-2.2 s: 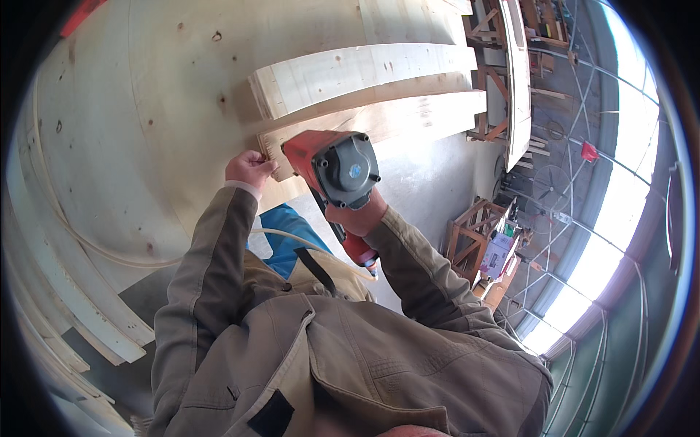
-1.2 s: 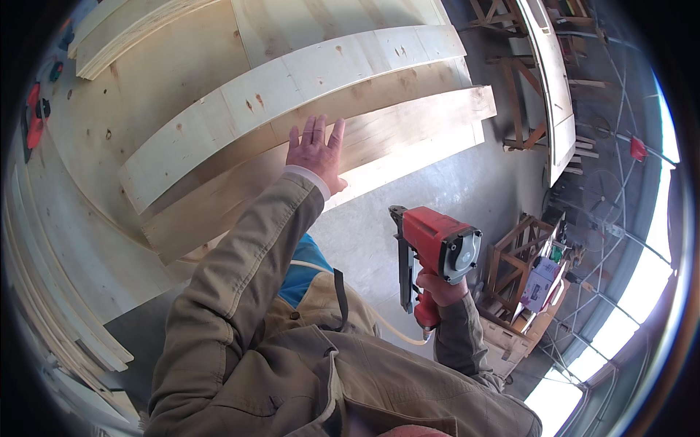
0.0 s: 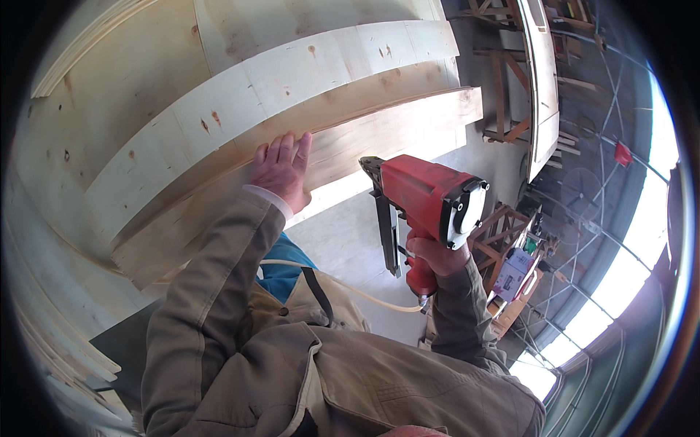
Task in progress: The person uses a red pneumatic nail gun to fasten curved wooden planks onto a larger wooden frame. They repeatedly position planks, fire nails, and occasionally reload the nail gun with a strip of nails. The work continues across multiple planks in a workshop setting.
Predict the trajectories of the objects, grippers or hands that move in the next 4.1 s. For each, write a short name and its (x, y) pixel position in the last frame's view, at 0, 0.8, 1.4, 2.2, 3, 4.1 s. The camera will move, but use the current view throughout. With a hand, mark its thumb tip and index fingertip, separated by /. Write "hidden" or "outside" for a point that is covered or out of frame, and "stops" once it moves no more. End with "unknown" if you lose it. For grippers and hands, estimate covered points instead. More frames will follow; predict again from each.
red pneumatic nail gun: (427, 204) (448, 162) (446, 150) (452, 142) (454, 168) (395, 172)
left hand: (304, 186)/(307, 133) (300, 187)/(307, 135) (300, 189)/(308, 134) (298, 188)/(307, 134) (297, 185)/(307, 134) (264, 211)/(262, 170)
right hand: (415, 247)/(413, 219) (440, 198)/(439, 176) (440, 184)/(436, 162) (447, 175)/(438, 143) (446, 200)/(438, 174) (391, 215)/(381, 188)

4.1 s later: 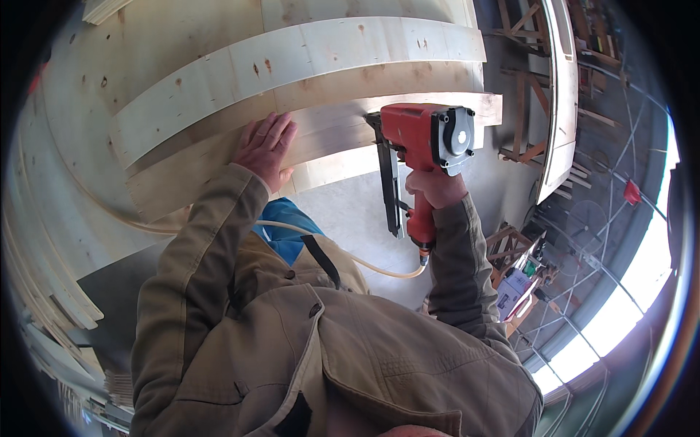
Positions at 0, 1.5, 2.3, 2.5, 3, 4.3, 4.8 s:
red pneumatic nail gun: (420, 144) (418, 167) (381, 150) (384, 163) (375, 170) (279, 170) (273, 149)
left hand: (288, 168)/(295, 125) (285, 163)/(294, 123) (288, 162)/(290, 130) (289, 162)/(291, 130) (277, 175)/(273, 138) (191, 206)/(186, 173) (189, 207)/(186, 173)
right hand: (411, 183)/(405, 157) (407, 204)/(402, 175) (370, 191)/(363, 164) (373, 206)/(366, 179) (368, 212)/(361, 191) (271, 210)/(270, 189) (267, 189)/(265, 175)

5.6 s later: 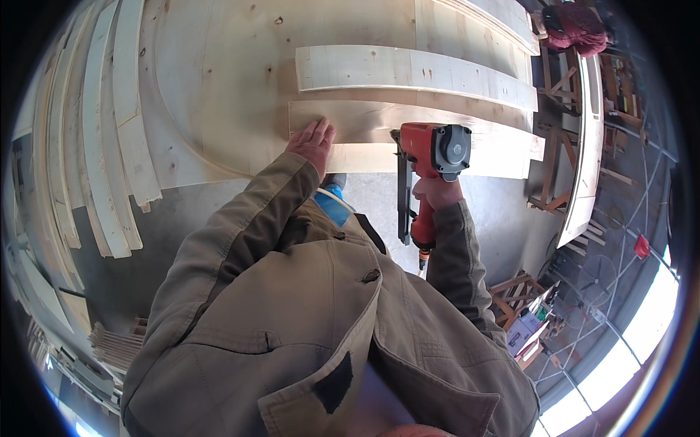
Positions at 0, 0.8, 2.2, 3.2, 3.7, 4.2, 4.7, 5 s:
red pneumatic nail gun: (431, 155) (346, 143) (549, 164) (544, 162) (548, 161) (546, 170) stops
left hand: (321, 157)/(331, 127) (288, 198)/(286, 175) (374, 195)/(384, 166) (381, 190)/(382, 172) (373, 188)/(376, 167) stops
right hand: (415, 185)/(415, 164) (355, 176)/(341, 162) (539, 170)/(539, 165) (535, 170)/(533, 172) (539, 168)/(537, 164) (538, 179)/(536, 172) stops

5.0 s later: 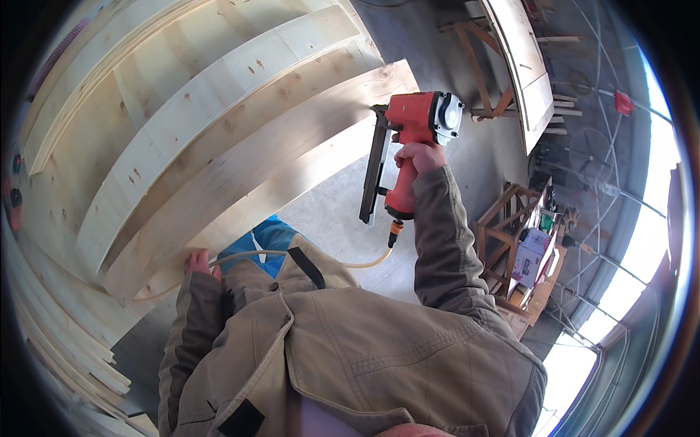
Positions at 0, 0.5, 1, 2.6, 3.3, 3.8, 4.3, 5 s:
red pneumatic nail gun: (417, 125) (408, 114) (427, 155) (293, 164) (294, 166) (295, 163) (295, 158) (295, 157)
left hand: (216, 268)/(207, 251) (221, 270)/(211, 251) (218, 269)/(210, 250) (249, 231)/(225, 206) (277, 254)/(274, 230) (249, 209)/(229, 180) (252, 177)/(247, 157) (236, 293)/(228, 279)
right hand: (404, 149)/(397, 137) (395, 144)/(390, 133) (412, 179)/(407, 174) (296, 161)/(288, 171) (294, 161)/(286, 172) (294, 162)/(286, 173) (292, 164)/(284, 173) (297, 161)/(288, 174)

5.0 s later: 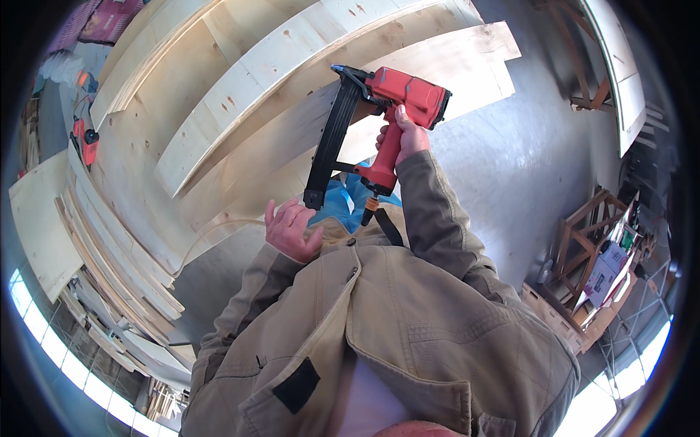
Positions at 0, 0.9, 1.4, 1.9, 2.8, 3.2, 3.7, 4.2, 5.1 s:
red pneumatic nail gun: (398, 99) (315, 47) (313, 44) (316, 48) (342, 54) hidden hidden hidden hidden
left hand: (318, 230)/(312, 214) (316, 184)/(315, 186) (322, 176)/(320, 177) (326, 170)/(322, 164) (446, 139)/(446, 132) (570, 132)/(571, 129) (585, 145)/(582, 139) (611, 158)/(611, 156) (630, 170)/(630, 168)
right hand: (400, 105)/(389, 118) (329, 52)/(331, 61) (427, 137)/(438, 128) (467, 233)/(470, 229) (490, 249)/(488, 254) (489, 267)/(483, 271) (553, 216)/(548, 220) (588, 224)/(583, 228) (633, 216)/(631, 218)

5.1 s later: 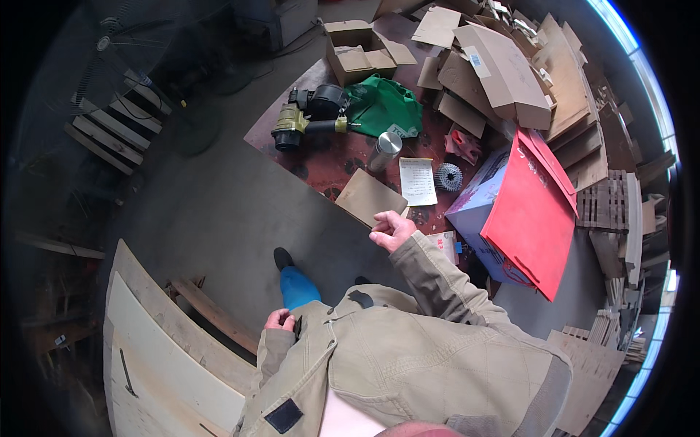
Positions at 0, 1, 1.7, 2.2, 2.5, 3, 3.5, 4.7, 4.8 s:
strip of nails: hidden hidden hidden (372, 51) (372, 54) (366, 31) (316, 105) hidden hidden
left hand: (292, 317)/(287, 311) (204, 261)/(200, 259) (223, 239)/(219, 236) (227, 234)/(225, 232) (231, 227)/(229, 227) (235, 199)/(234, 197) (263, 107)/(297, 126) (434, 391)/(426, 403) (448, 407)/(439, 417)
right hand: (372, 237)/(376, 220) (367, 44)/(378, 38) (367, 66)/(375, 65) (373, 50)/(376, 47) (367, 49)/(369, 53) (361, 31)/(366, 33) (315, 103)/(320, 98) (435, 414)/(442, 413) (449, 422)/(452, 422)

